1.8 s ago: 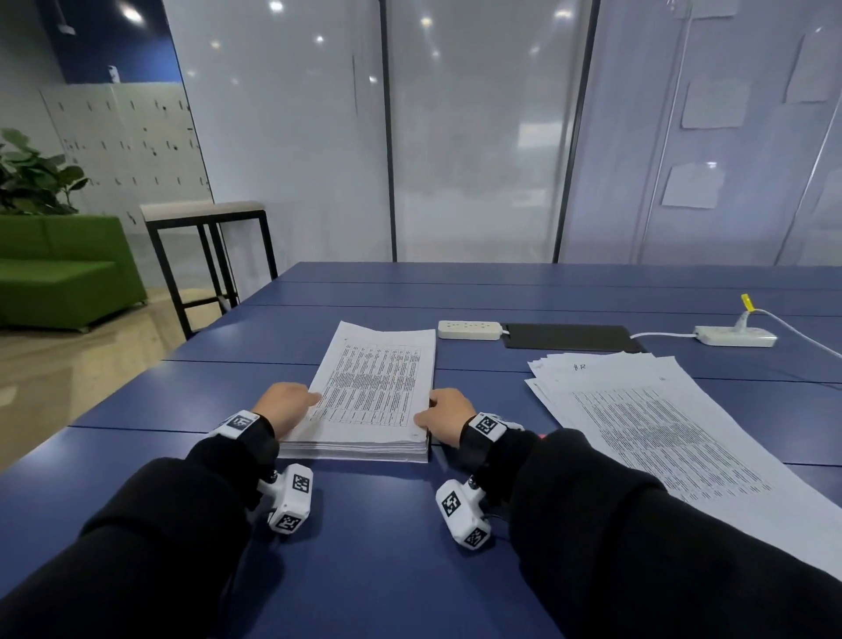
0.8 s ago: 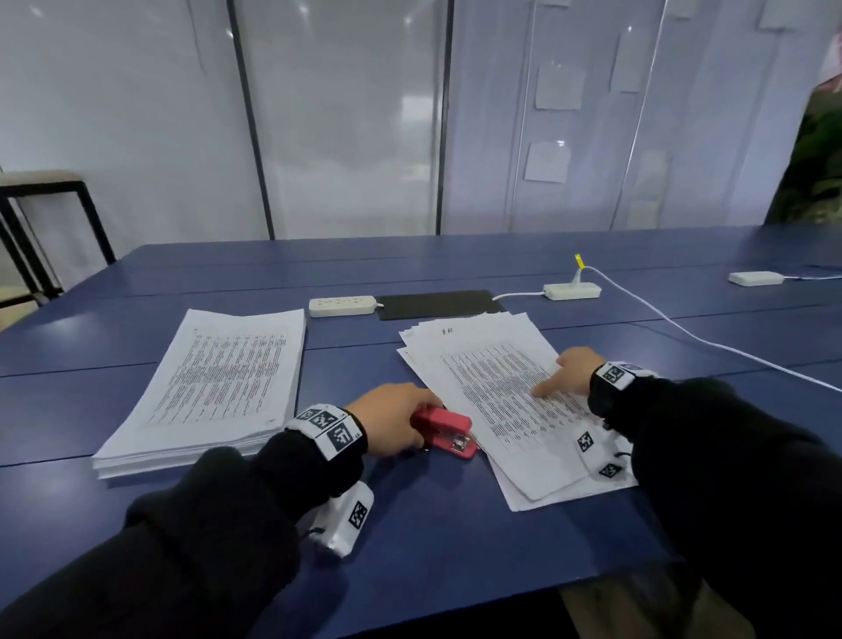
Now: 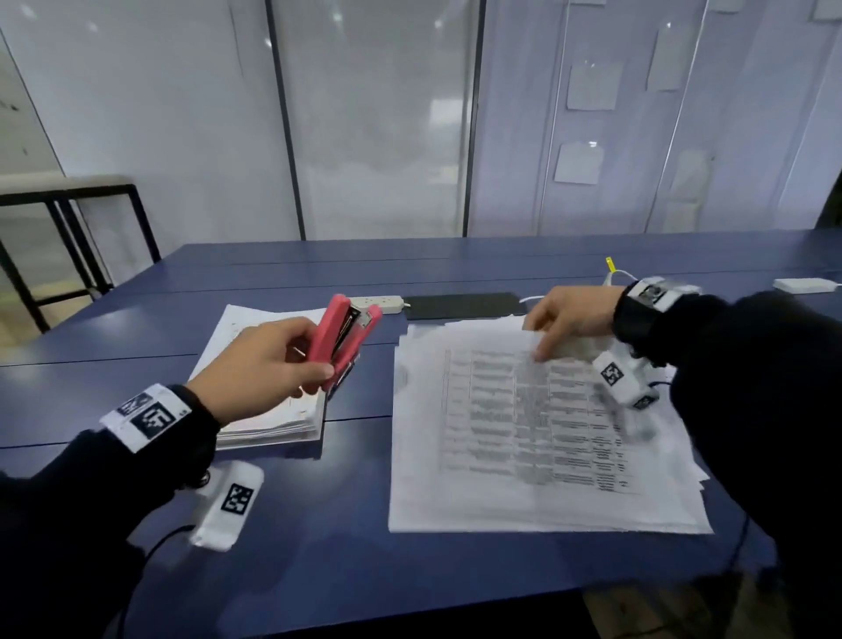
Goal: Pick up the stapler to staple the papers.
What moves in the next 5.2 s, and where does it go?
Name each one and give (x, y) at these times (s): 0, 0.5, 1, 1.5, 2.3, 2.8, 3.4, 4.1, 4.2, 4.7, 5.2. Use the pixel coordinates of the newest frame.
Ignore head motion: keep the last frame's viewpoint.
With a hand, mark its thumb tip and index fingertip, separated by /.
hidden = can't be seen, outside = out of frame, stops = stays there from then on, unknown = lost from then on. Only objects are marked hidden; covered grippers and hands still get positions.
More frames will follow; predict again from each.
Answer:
red stapler: (339, 340) (413, 423) (456, 440) (448, 449) (445, 451) (438, 453) (419, 461) (417, 384) (422, 379) (419, 383) (433, 382)
set of printed sheets: (537, 424) (512, 508) (508, 513) (505, 511) (501, 515) (500, 512) (504, 510) (473, 511) stops
left hand: (327, 373)/(326, 362) (407, 454)/(392, 433) (435, 457)/(432, 433) (432, 470)/(422, 443) (427, 472)/(418, 448) (418, 472)/(408, 454) (402, 488)/(390, 464) (408, 396)/(396, 378) (413, 404)/(407, 392) (401, 398)/(401, 392) (344, 397)/(348, 387)
right hand: (535, 363)/(532, 353) (458, 477)/(438, 420) (479, 475)/(451, 414) (476, 477)/(449, 418) (478, 481)/(447, 421) (479, 476)/(451, 418) (480, 477)/(448, 420) (431, 366)/(419, 395) (439, 363)/(424, 394) (435, 371)/(430, 388) (451, 363)/(447, 383)

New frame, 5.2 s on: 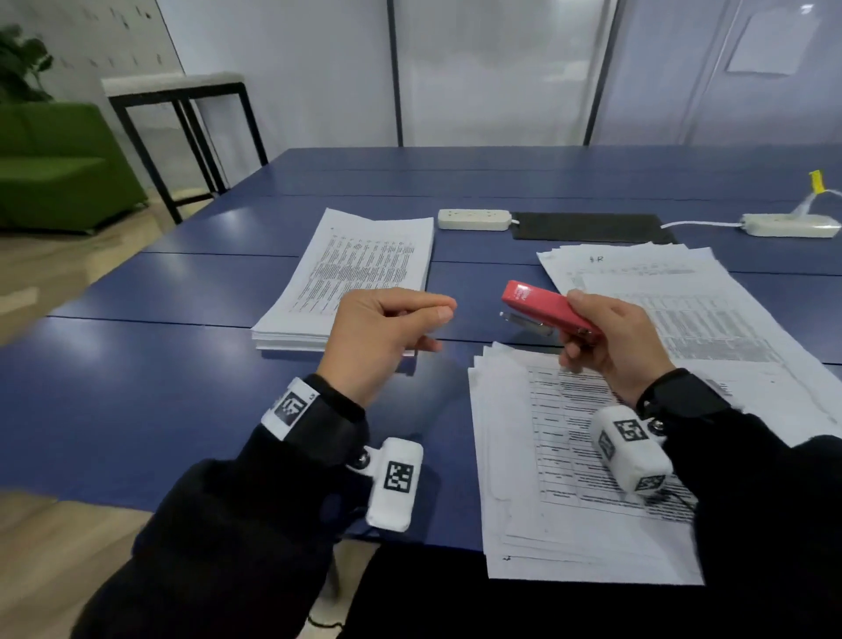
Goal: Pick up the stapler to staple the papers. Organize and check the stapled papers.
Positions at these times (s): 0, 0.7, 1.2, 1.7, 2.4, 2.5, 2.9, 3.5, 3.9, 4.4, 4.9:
red stapler: (550, 312) hidden hidden hidden (520, 351) (471, 365) (370, 405) (335, 473) stops
set of printed sheets: (579, 461) (579, 461) (579, 461) (579, 461) (579, 461) (622, 450) (626, 453) (619, 396) (582, 187) (566, 239) (557, 217)

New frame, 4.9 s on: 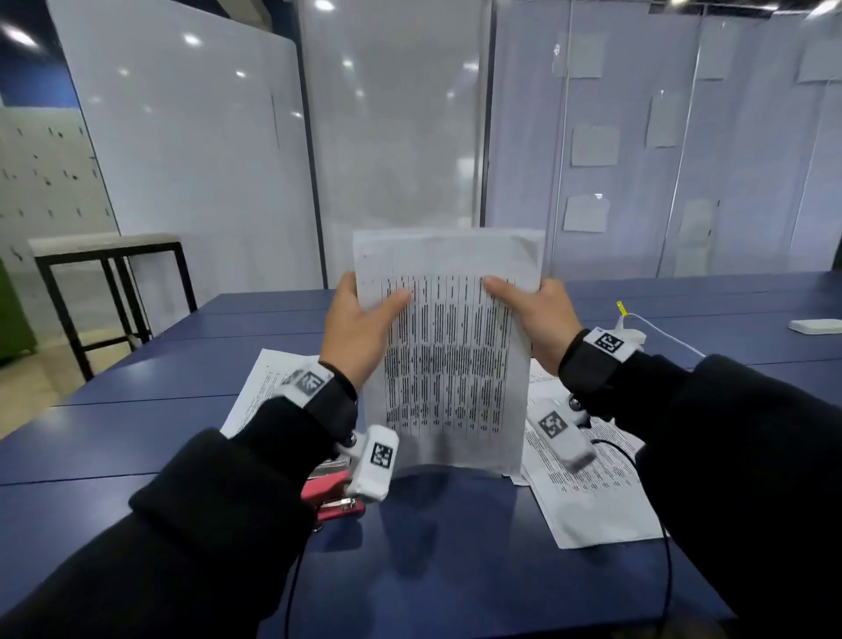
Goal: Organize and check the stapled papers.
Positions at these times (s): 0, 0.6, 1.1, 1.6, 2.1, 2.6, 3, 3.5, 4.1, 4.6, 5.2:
red stapler: (329, 495) (329, 495) (329, 495) (329, 495) (329, 495) (329, 495) (329, 495) (314, 509) (303, 518) (434, 411) (472, 411)
set of printed sheets: (447, 350) (438, 363) (439, 355) (445, 362) (445, 363) (449, 362) (434, 359) (271, 479) (105, 594) (265, 555) (356, 532)
left hand: (408, 288)/(385, 275) (404, 299)/(390, 284) (394, 308)/(390, 297) (400, 333)/(396, 322) (401, 342)/(400, 334) (404, 345)/(406, 341) (373, 335)/(381, 332) (195, 441)/(209, 446) (41, 545)/(57, 552) (242, 490)/(224, 513) (344, 470)/(341, 477)
right hand: (487, 283)/(485, 287) (479, 277)/(476, 283) (479, 287)/(475, 290) (477, 312)/(476, 312) (478, 319)/(477, 315) (480, 319)/(479, 319) (469, 301)/(465, 305) (373, 336)/(355, 361) (296, 512)/(317, 496) (442, 371)/(437, 387) (461, 389)/(459, 400)

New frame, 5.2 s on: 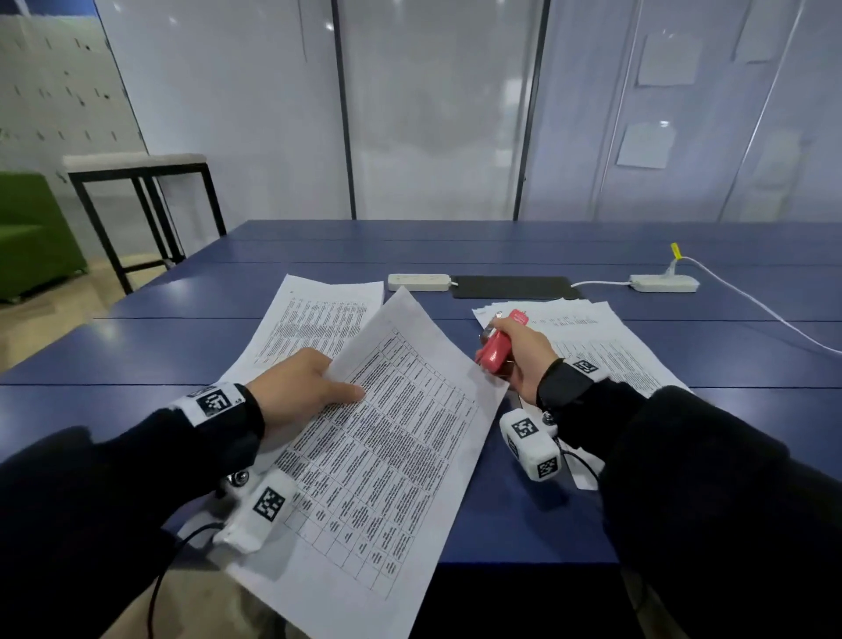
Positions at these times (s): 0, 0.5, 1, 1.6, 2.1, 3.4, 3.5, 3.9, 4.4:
red stapler: (500, 344) (501, 346) (499, 341) (489, 353) (505, 376) hidden hidden hidden hidden
set of printed sheets: (375, 455) (382, 455) (381, 452) (365, 455) (358, 437) (309, 331) stops
left hand: (362, 395)/(360, 402) (362, 393)/(360, 402) (371, 389)/(361, 399) (351, 392)/(347, 402) (328, 395)/(335, 391) (245, 356)/(254, 350) (245, 356)/(256, 351) (244, 359)/(247, 364) (248, 322)/(241, 341)
right hand: (489, 325)/(486, 336) (500, 308)/(496, 336) (502, 307)/(499, 334) (479, 320)/(480, 341) (474, 370)/(500, 381) (362, 354)/(366, 355) (363, 355)/(365, 352) (363, 358)/(367, 356) (365, 348)/(375, 349)

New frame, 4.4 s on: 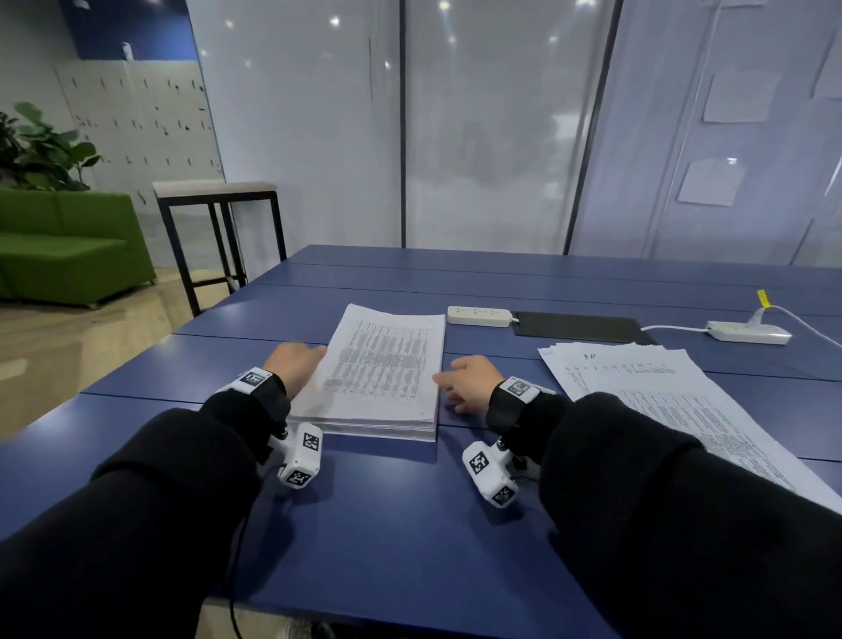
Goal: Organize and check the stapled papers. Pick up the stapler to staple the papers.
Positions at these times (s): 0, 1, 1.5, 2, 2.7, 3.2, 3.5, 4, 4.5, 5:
red stapler: hidden (549, 446) (532, 434) (534, 446) (514, 459) (486, 483) (478, 483) (526, 417) (549, 446) (531, 444)
set of printed sheets: (691, 428) (691, 428) (691, 428) (691, 428) (738, 485) (658, 458) (641, 469) (628, 506) stops
left hand: (322, 350)/(315, 369) (547, 447)/(549, 434) (526, 422)/(532, 410) (528, 445)/(518, 443) (489, 464)/(507, 451) (472, 481)/(480, 470) (466, 482)/(470, 472) (526, 431)/(509, 424) (545, 451)/(527, 440) (527, 454)/(512, 447)
right hand: (434, 384)/(445, 387) (583, 462)/(579, 448) (572, 460)/(570, 443) (622, 405)/(623, 394) (728, 438)/(737, 410) (626, 407)/(602, 360) (597, 482)/(575, 430) (605, 502)/(571, 425) (614, 509)/(591, 424) (616, 510)/(591, 423)

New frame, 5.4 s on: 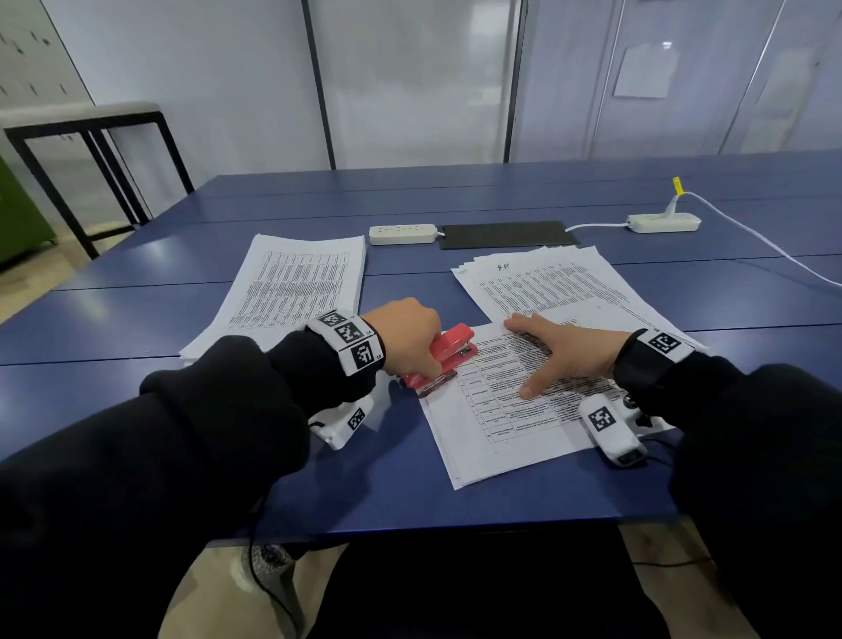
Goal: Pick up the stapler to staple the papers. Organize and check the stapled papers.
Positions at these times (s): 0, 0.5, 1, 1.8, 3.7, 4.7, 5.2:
red stapler: (443, 358) (426, 366) (452, 337) (461, 319) hidden (293, 387) (267, 411)
set of printed sheets: (529, 395) (532, 392) (515, 402) (515, 402) (515, 402) (525, 387) (521, 380)
left hand: (434, 368)/(417, 360) (422, 376)/(403, 367) (453, 345)/(451, 328) (442, 342)/(441, 338) unknown
right hand: (523, 400)/(503, 325) (522, 403)/(503, 329) (462, 310)/(452, 349) (478, 297)/(464, 323) unknown

